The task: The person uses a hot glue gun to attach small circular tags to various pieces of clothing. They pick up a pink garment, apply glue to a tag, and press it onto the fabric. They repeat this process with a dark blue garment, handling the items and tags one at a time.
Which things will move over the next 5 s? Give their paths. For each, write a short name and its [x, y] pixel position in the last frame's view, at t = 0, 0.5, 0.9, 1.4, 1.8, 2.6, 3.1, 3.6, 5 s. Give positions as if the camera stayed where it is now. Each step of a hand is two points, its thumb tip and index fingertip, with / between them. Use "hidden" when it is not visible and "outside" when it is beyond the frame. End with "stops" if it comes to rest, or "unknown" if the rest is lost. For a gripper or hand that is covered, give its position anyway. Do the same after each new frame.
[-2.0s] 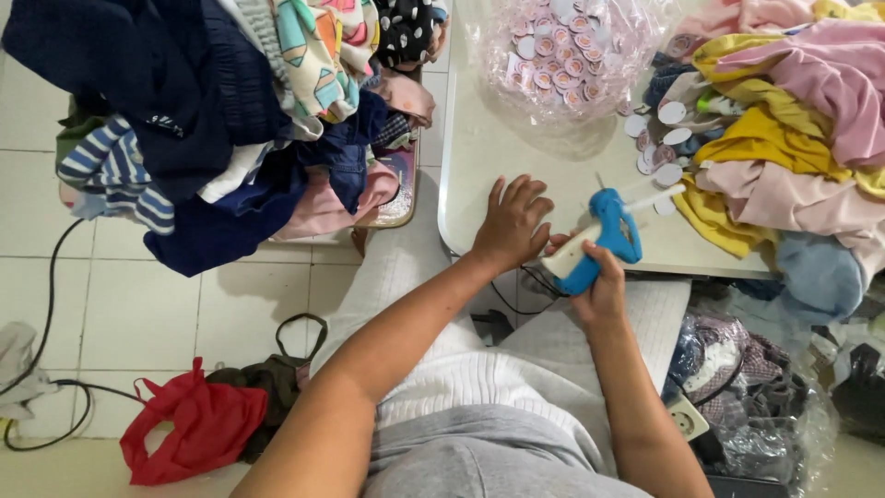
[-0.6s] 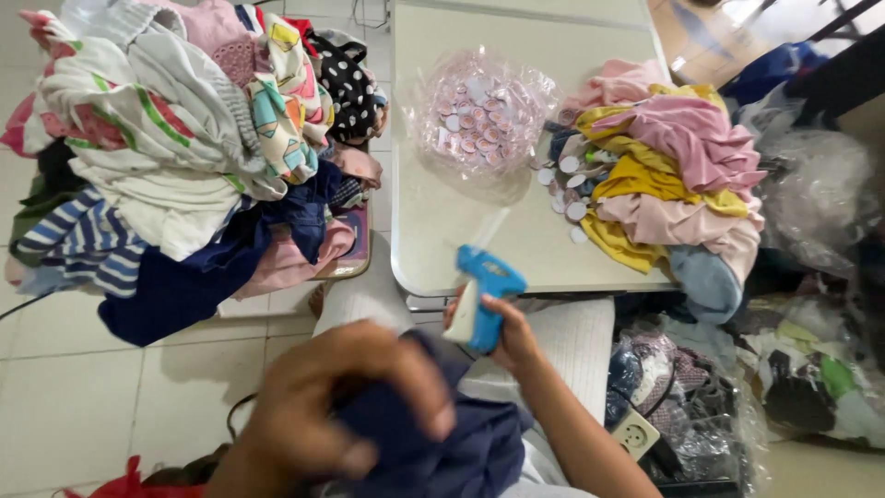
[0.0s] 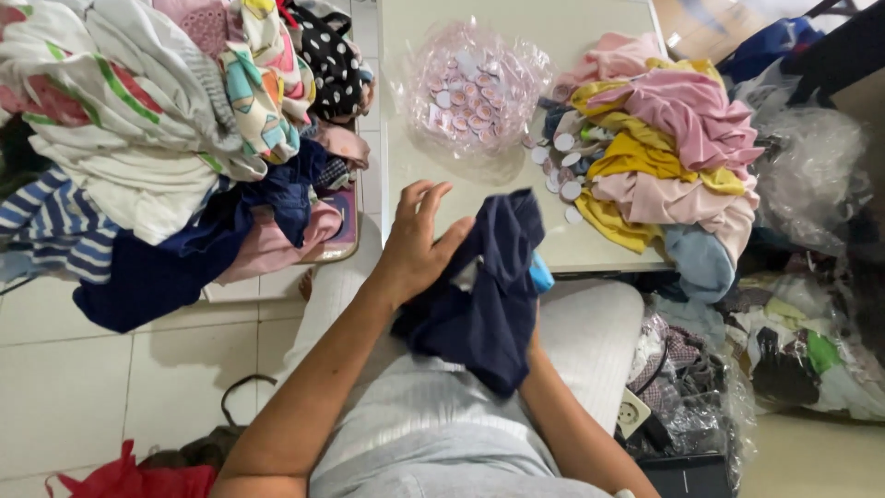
blue tagging gun: [541, 275] [522, 267] [539, 265] [536, 262] [527, 262] [523, 263] [521, 262] [517, 267] [514, 301]
navy garment with white label: [484, 293] [454, 265] [461, 268] [456, 265] [453, 271] [456, 268] [451, 268] [369, 289] [352, 301]
left hand: [472, 223]/[452, 187] [486, 273]/[476, 239] [450, 252]/[455, 231] [447, 253]/[431, 232] [417, 241]/[420, 237] [422, 268]/[421, 250] [411, 258]/[418, 251] [318, 225]/[313, 213] [449, 252]/[443, 226]
right hand: [519, 269]/[495, 267] [512, 267]/[500, 255] [540, 261]/[523, 249] [532, 258]/[518, 243] [518, 257]/[507, 244] [513, 258]/[504, 244] [513, 260]/[501, 246] [509, 270]/[499, 253] [506, 303]/[489, 295]

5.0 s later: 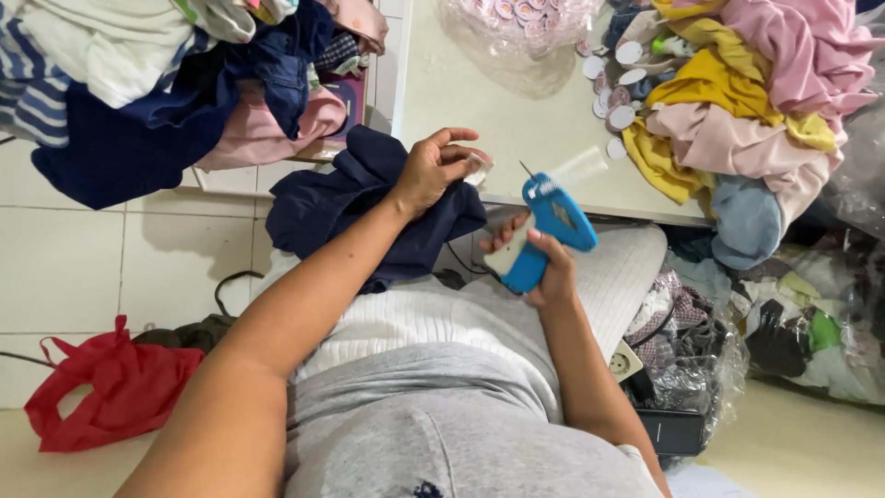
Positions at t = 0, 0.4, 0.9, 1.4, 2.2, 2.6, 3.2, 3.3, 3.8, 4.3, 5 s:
blue tagging gun: [545, 232] [526, 227] [528, 227] [531, 224] stops
left hand: [479, 168]/[476, 137] [473, 162]/[474, 151] [473, 162]/[475, 151] [464, 160]/[477, 149] [474, 184]/[482, 147] [477, 185]/[481, 147] [483, 193]/[489, 157] [477, 188]/[488, 158] [465, 170]/[476, 144] [467, 192]/[437, 207] [463, 172]/[458, 180]
right hand: [536, 234]/[518, 223] [506, 227]/[496, 221] [506, 225]/[498, 220] [512, 223]/[501, 220] stops

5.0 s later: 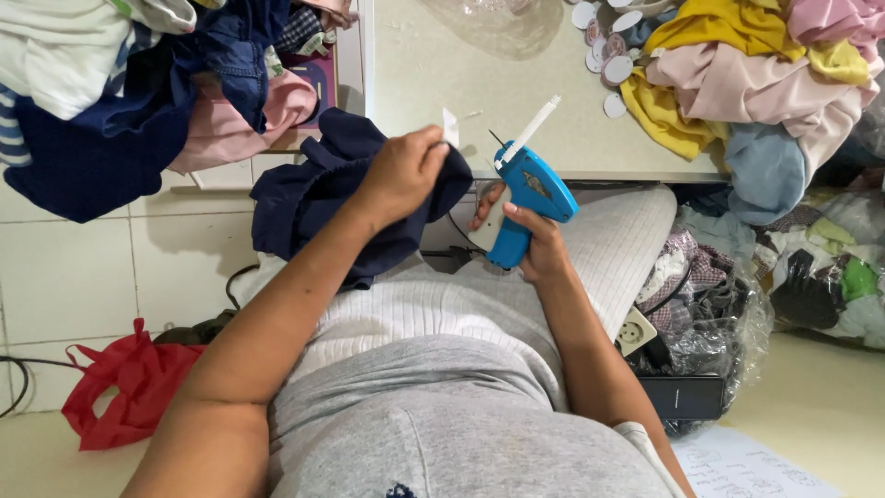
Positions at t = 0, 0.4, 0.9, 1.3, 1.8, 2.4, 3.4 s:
blue tagging gun: [528, 201] [528, 201] [525, 203] [513, 214] [513, 212] stops
left hand: [445, 150]/[442, 158] [430, 135]/[440, 140] [437, 137]/[444, 140] [435, 138]/[444, 142] [437, 138]/[445, 143] [437, 141]/[446, 144] [442, 148]/[454, 133]
right hand: [506, 203]/[491, 198] [504, 202]/[491, 197] [502, 204]/[489, 200] [489, 222]/[475, 214] [489, 219]/[477, 212] stops

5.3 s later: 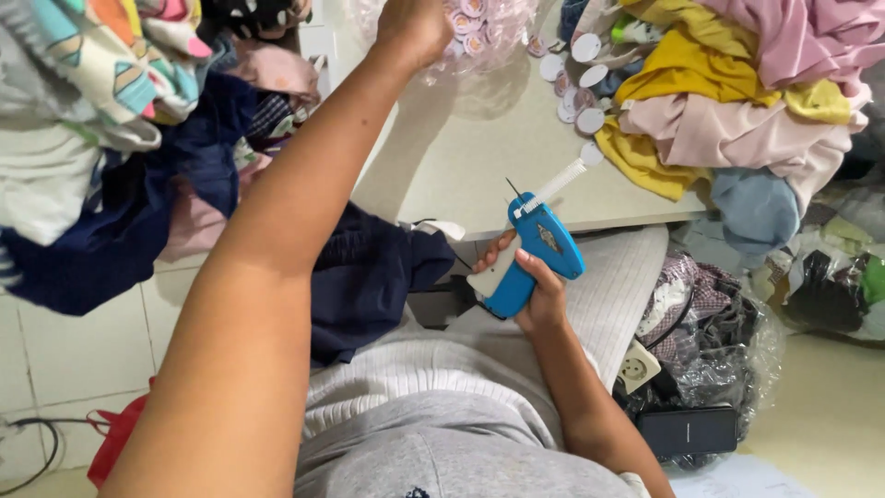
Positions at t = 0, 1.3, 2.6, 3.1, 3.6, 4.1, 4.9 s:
blue tagging gun: [532, 257] [521, 276] [530, 244] [510, 244] [515, 254] [526, 266] [523, 272]
small round tag: hidden hidden hidden [482, 28] [480, 106] [478, 188] [471, 200]
left hand: [433, 6]/outside [436, 169]/[453, 180] [453, 63]/[460, 28] [471, 44]/[476, 21] [476, 88]/[478, 83] [471, 202]/[479, 182] [472, 209]/[470, 192]
right hand: [519, 258]/[503, 243] [519, 287]/[488, 275] [527, 254]/[498, 243] [507, 249]/[482, 244] [509, 258]/[486, 251] [528, 266]/[497, 259] [510, 275]/[488, 265]

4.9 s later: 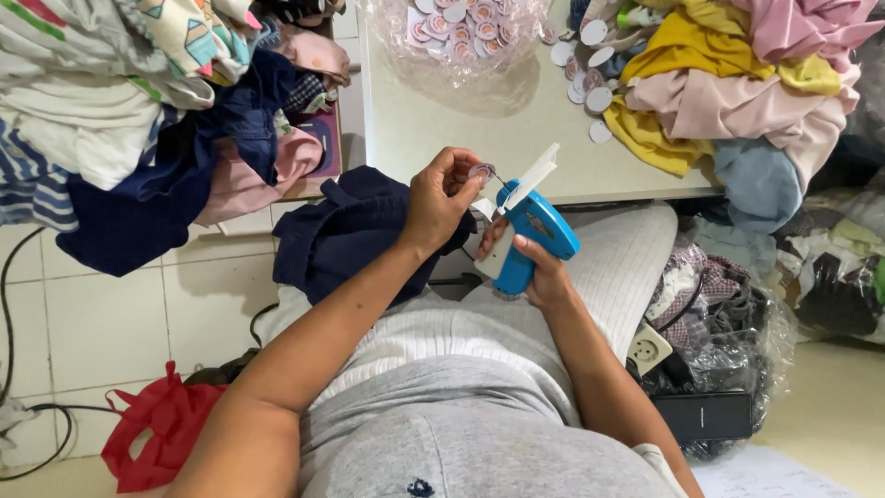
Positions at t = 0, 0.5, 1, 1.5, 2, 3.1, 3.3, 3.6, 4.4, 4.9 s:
navy garment with white label: [357, 238] [365, 234] [383, 250] [377, 235] [382, 234] [374, 234] [373, 234] [373, 234] stops
small round tag: [481, 172] hidden hidden hidden [469, 161] [481, 178] [481, 178] [476, 173] [486, 181] [496, 184]
left hand: [482, 180]/[480, 165] [483, 197]/[492, 184] [457, 217]/[455, 199] [455, 170]/[460, 170] [470, 169]/[478, 176] [470, 185]/[476, 172] [476, 188]/[478, 169] [471, 183]/[473, 166] [481, 190]/[482, 177] [487, 199]/[494, 186]
right hand: [517, 237]/[498, 233] [495, 230]/[492, 214] [523, 235]/[516, 228] [510, 230]/[502, 217] [520, 238]/[502, 232] [522, 242]/[502, 237] [523, 242]/[502, 238] [527, 243]/[505, 237] [517, 246]/[499, 242] [512, 241]/[497, 231]

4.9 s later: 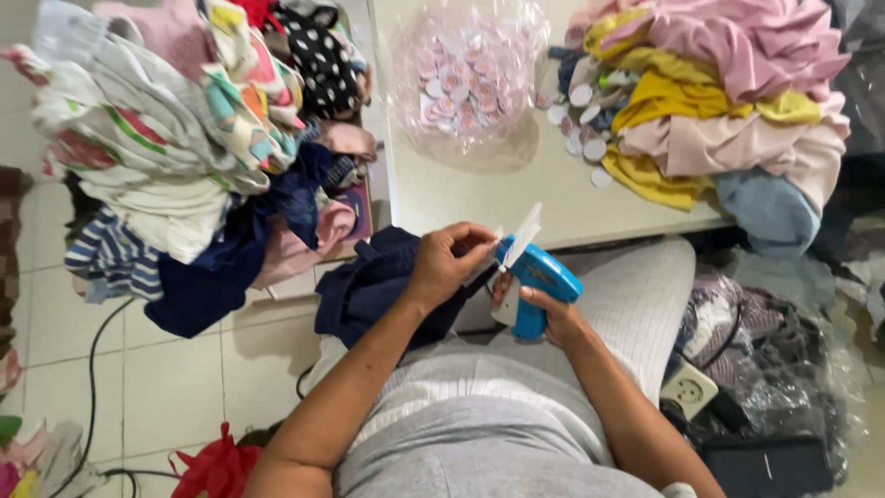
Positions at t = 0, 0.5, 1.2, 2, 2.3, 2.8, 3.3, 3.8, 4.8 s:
small round tag: [496, 238] [475, 237] [471, 246] [482, 250] [484, 249] [492, 243] hidden hidden hidden
left hand: [490, 251]/[494, 239] [467, 236]/[470, 229] [467, 237]/[474, 228] [479, 251]/[487, 241] [479, 248]/[483, 240] [488, 248]/[487, 226] [497, 263]/[501, 249] [497, 269]/[504, 252] [503, 265]/[498, 254]
right hand: [516, 288]/[504, 280] [521, 298]/[503, 295] stops

